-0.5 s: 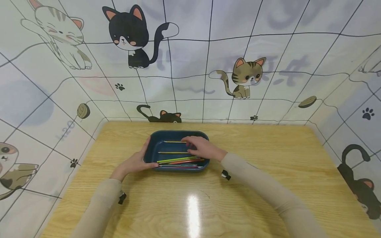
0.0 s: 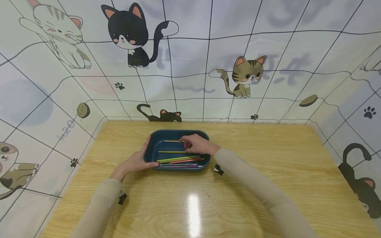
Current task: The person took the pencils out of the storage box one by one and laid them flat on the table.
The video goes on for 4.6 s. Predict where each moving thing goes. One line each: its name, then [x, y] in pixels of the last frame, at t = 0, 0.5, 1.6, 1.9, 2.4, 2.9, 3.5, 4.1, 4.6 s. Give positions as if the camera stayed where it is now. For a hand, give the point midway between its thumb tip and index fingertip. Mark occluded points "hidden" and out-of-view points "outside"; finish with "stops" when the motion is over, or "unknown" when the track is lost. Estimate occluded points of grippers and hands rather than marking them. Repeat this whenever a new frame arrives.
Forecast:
yellow wooden pencil: [177, 152] [177, 151] [180, 143] [183, 143] [192, 141] [206, 143] [219, 143] [231, 142] [236, 139]
right hand: [184, 147] [182, 151] [188, 145] [192, 145] [204, 143] [217, 144] [230, 143] [240, 142] [243, 139]

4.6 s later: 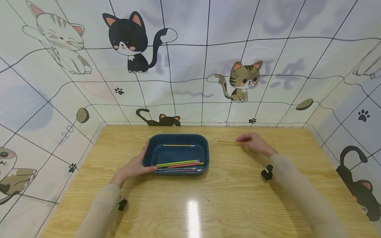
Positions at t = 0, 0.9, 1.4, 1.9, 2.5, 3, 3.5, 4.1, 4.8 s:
right hand: [242, 142] [241, 140] [240, 140] [240, 137] [226, 140] [215, 144] [200, 151] [186, 158] [182, 162]

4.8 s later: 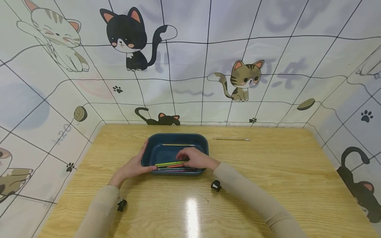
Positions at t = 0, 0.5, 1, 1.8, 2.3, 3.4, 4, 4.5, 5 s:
yellow and black striped pencil: [176, 165] [176, 164] [177, 162] [174, 154] [178, 155] [207, 149] [220, 146] [228, 142] [231, 142]
right hand: [181, 162] [184, 162] [183, 163] [181, 156] [188, 158] [217, 150] [229, 147] [236, 143] [239, 143]

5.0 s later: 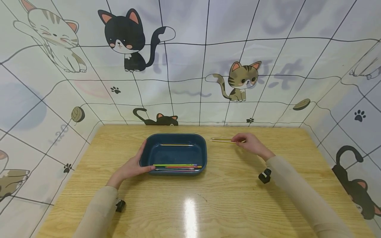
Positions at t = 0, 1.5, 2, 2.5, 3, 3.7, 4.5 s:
right hand: [237, 143] [235, 142] [237, 141] [236, 142] [239, 138] [230, 141] [197, 151]

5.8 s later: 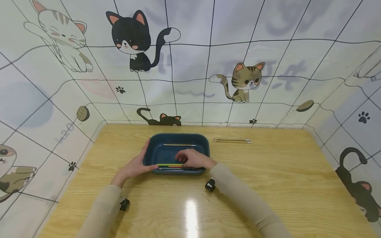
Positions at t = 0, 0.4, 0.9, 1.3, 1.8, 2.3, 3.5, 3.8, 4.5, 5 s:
neon green pencil: [178, 165] [180, 164] [178, 161] [177, 157] [178, 150] [187, 146] [219, 147] [225, 145] [234, 146] [233, 146]
right hand: [181, 164] [180, 165] [179, 161] [178, 159] [181, 152] [192, 147] [224, 147] [230, 147] [239, 147] [237, 146]

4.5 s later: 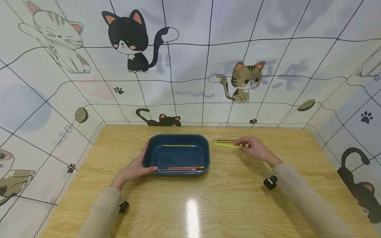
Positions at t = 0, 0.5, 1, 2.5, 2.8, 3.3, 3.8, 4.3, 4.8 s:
right hand: [239, 147] [237, 146] [236, 145] [236, 144] [234, 143] [219, 146] [203, 156] [189, 163] [182, 164]

